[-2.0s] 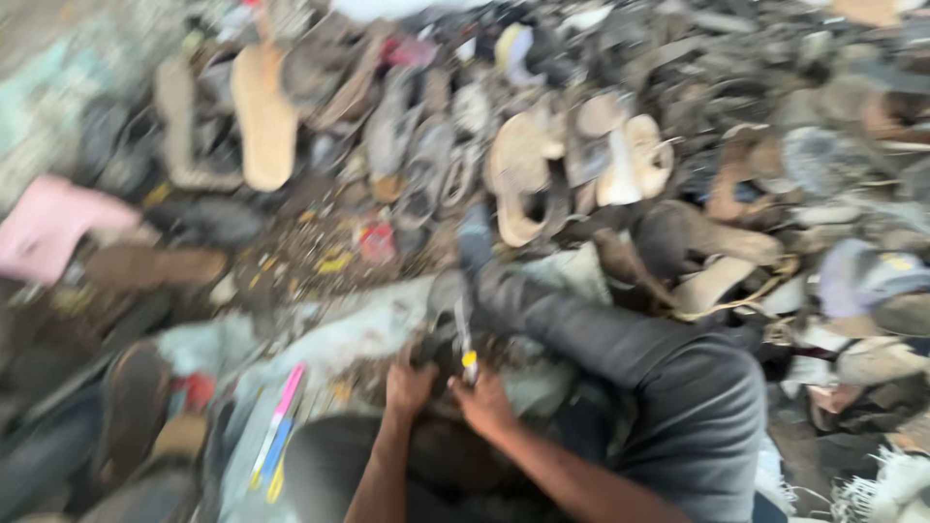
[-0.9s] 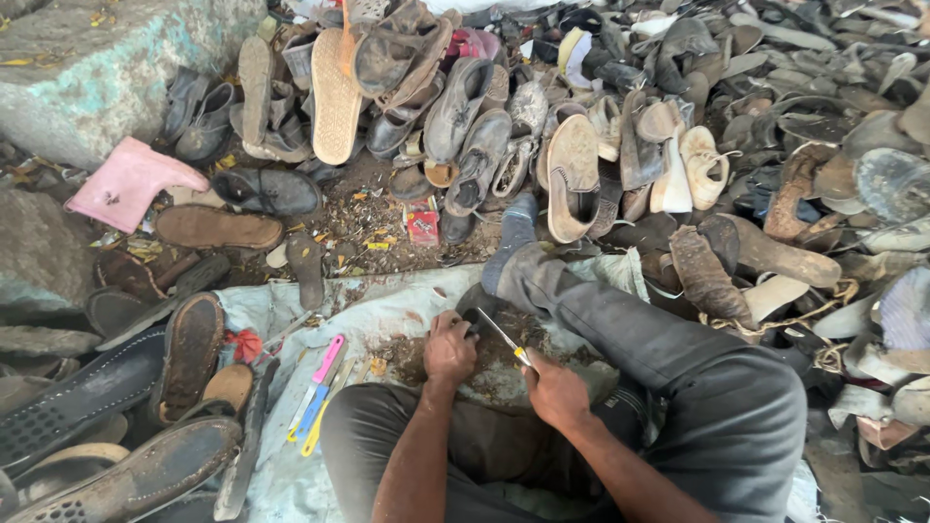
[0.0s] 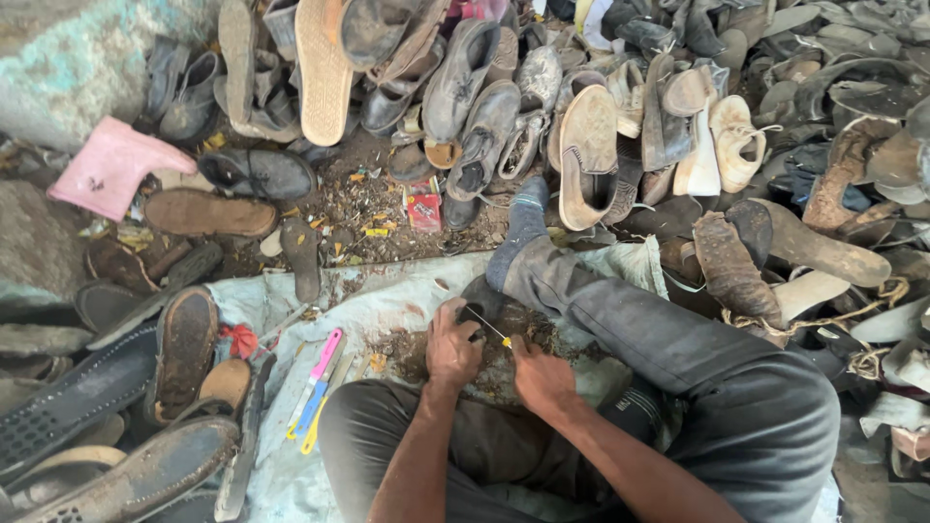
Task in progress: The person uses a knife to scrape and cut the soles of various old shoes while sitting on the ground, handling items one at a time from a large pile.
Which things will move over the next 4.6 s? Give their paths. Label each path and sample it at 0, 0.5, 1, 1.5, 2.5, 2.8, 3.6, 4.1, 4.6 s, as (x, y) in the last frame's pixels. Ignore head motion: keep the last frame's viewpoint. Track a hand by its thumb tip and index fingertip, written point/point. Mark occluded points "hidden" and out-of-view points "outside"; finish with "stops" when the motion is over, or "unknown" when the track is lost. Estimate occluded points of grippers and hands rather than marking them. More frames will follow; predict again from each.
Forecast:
yellow-handled knife: (504, 340) (504, 345) (497, 369) (490, 380) (530, 373) (532, 373) (534, 376) (532, 379) (524, 374)
dark grey shoe (upper): (478, 311) (474, 314) (474, 311) (466, 317) (502, 322) (506, 325) (513, 327) (515, 332) (521, 324)
left hand: (482, 341)/(477, 327) (482, 333)/(471, 326) (477, 327)/(466, 322) (475, 326)/(465, 320) (521, 353)/(514, 347) (519, 343)/(507, 346) (514, 335)/(512, 344) (503, 333)/(506, 329) (517, 361)/(530, 348)
right hand: (529, 373)/(523, 341) (520, 372)/(515, 354) (502, 375)/(501, 387) (490, 387)/(489, 385) (524, 379)/(526, 376) (534, 390)/(535, 390) (542, 413)/(545, 397) (532, 405)/(534, 392) (517, 379)/(520, 379)

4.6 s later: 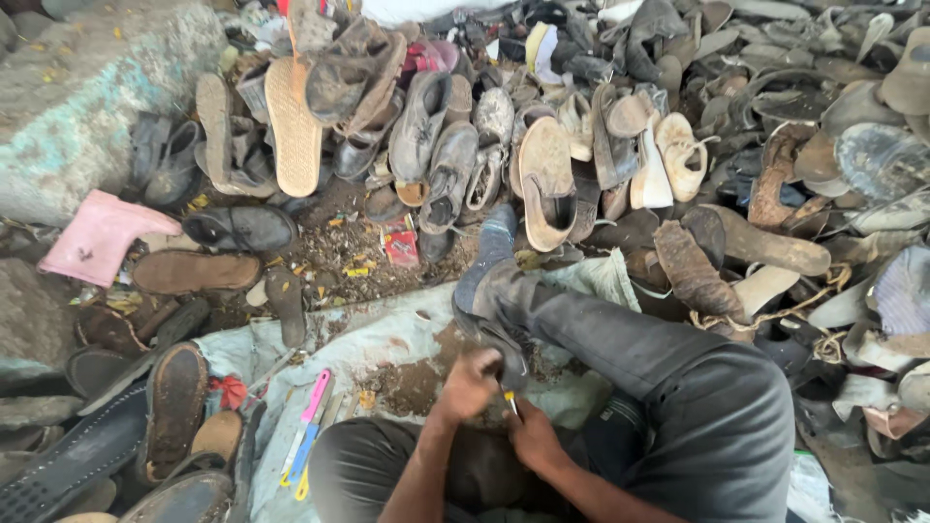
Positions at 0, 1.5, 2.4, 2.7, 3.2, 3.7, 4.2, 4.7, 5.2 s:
yellow-handled knife: (509, 395) (494, 365) (494, 381) (492, 386) (489, 410) (502, 404) (490, 367) (488, 401) (498, 432)
dark grey shoe (upper): (497, 346) (439, 347) (449, 341) (446, 344) (445, 341) (454, 345) (446, 330) (450, 336) (457, 343)
left hand: (497, 382)/(508, 368) (466, 317)/(458, 318) (449, 314)/(447, 320) (446, 313)/(444, 317) (434, 310)/(438, 312) (469, 382)/(465, 370) (471, 356)/(466, 356) (471, 359)/(467, 355) (467, 363)/(471, 363)
right hand: (502, 401)/(505, 402) (495, 374)/(494, 369) (496, 393)/(495, 376) (494, 397)/(492, 383) (494, 423)/(491, 405) (503, 417)/(503, 400) (491, 380)/(494, 375) (494, 420)/(496, 421) (499, 456)/(502, 445)

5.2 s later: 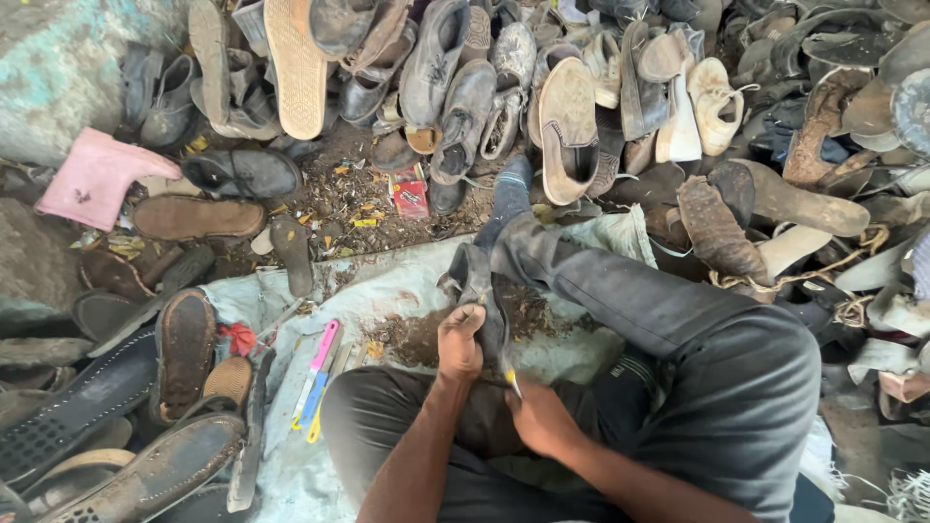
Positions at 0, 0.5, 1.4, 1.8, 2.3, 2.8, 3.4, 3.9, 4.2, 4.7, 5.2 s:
yellow-handled knife: (510, 375) (501, 399) (498, 348) (521, 363) (562, 378) (543, 348) (534, 353) (534, 337) (530, 339) (538, 326) (524, 324)
dark grey shoe (upper): (471, 288) (452, 303) (435, 313) (444, 345) (416, 368) (447, 295) (438, 310) hidden hidden hidden hidden
beige slip-on shoe: (568, 129) (568, 129) (568, 129) (568, 129) (568, 129) (568, 129) (568, 129) (568, 129) (568, 129) (563, 148) (439, 277)
left hand: (480, 308)/(484, 308) (448, 306)/(452, 310) (457, 333)/(447, 344) (472, 358)/(459, 359) (447, 386)/(438, 389) (476, 307)/(453, 304) (420, 330)/(403, 337) (194, 346)/(159, 356) (576, 225)/(562, 201) (577, 202)/(567, 188) (465, 332)/(447, 321)
right hand: (510, 398)/(513, 388) (496, 412)/(498, 395) (515, 364)/(500, 345) (540, 379)/(522, 352) (573, 393)/(553, 370) (549, 360)/(544, 354) (544, 368)/(530, 341) (542, 352)/(530, 320) (537, 356)/(538, 340) (546, 342)/(549, 336) (508, 333)/(524, 350)

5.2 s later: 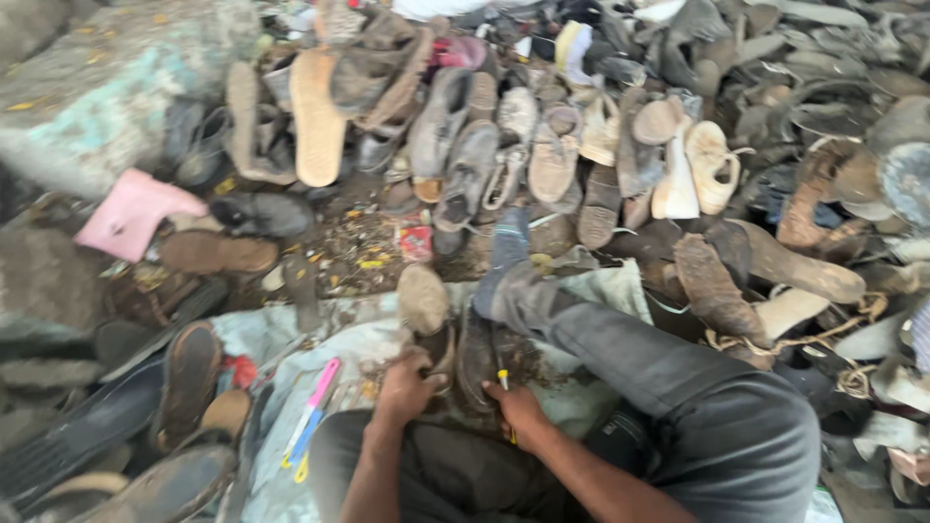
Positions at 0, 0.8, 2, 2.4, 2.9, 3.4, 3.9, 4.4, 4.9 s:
yellow-handled knife: (503, 376) (450, 314) (487, 446) (515, 407) (483, 366) (488, 370) (485, 371) (476, 390) (465, 416)
dark shoe sole: (477, 360) (408, 273) hidden hidden hidden hidden hidden hidden hidden
beige slip-on shoe: (426, 323) (430, 358) (466, 344) (458, 344) (462, 346) stops
left hand: (443, 380)/(427, 368) (449, 381)/(443, 374) (465, 386)/(464, 382) (462, 369)/(460, 370) (466, 369)/(462, 370) (465, 363)/(462, 367) (462, 359)/(456, 362) (462, 358)/(457, 355) (457, 356)/(451, 347)
right hand: (486, 384)/(501, 403) (422, 370)/(415, 340) (494, 475)/(492, 443) (517, 433)/(522, 399) (497, 403)/(490, 357) (502, 417)/(499, 371) (503, 421)/(495, 374) (479, 416)/(479, 394) (463, 423)/(462, 406)

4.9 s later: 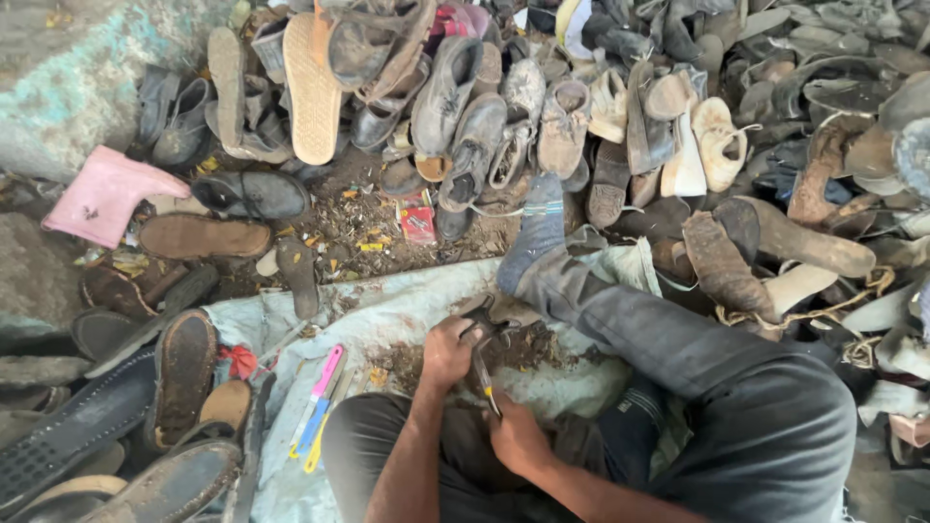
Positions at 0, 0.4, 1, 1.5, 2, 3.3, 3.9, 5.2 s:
yellow-handled knife: (488, 391) (479, 398) (462, 380) (489, 408) (534, 420) (584, 368) (569, 382) (497, 357)
beige slip-on shoe: (482, 323) (484, 325) (479, 330) (483, 337) (493, 341) (477, 283) (471, 292) (458, 285)
left hand: (480, 331)/(473, 323) (474, 332)/(471, 326) (470, 331)/(472, 339) (479, 367)/(481, 351) (475, 402)/(473, 398) (522, 336)/(522, 330) (506, 332)/(504, 331) (476, 301)/(474, 302)
right hand: (487, 397)/(484, 381) (477, 406)/(477, 386) (462, 411)/(462, 393) (491, 432)/(489, 406) (538, 440)/(537, 412) (587, 388)/(591, 362) (571, 401)/(574, 379) (497, 380)/(499, 361)

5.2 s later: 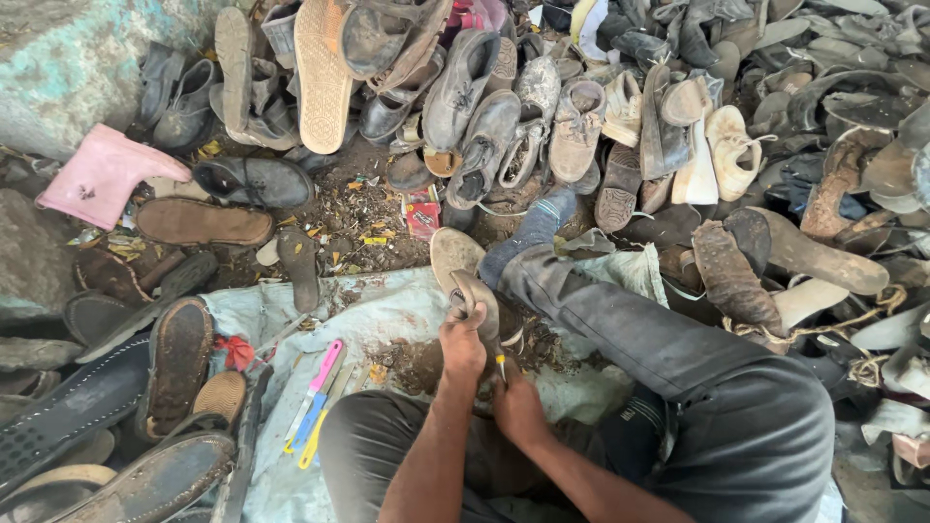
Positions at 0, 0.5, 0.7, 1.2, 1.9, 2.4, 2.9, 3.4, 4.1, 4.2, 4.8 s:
yellow-handled knife: (500, 359) (491, 369) (485, 341) (518, 380) (518, 341) (505, 353) (503, 391) (508, 415) (509, 414) (513, 414) (548, 376)
beige slip-on shoe: (464, 285) (459, 273) (460, 271) (479, 288) (468, 327) (456, 330) (449, 327) (445, 332) (458, 341) stops
left hand: (481, 301)/(479, 302) (466, 288)/(464, 285) (468, 286)/(469, 283) (482, 337)/(484, 330) (504, 320)/(489, 329) (488, 319)/(487, 323) (473, 312)/(472, 309) (462, 310)/(460, 305) (492, 353)/(461, 345) (494, 361)/(467, 351) (500, 324)/(490, 346)
right hand: (499, 382)/(502, 364) (483, 370)/(484, 361) (477, 355)/(473, 357) (516, 397)/(518, 396) (517, 357)/(517, 343) (510, 378)/(510, 366) (507, 406)/(504, 383) (507, 426)/(506, 405) (516, 436)/(514, 420) (519, 429)/(516, 411) (551, 393)/(554, 380)

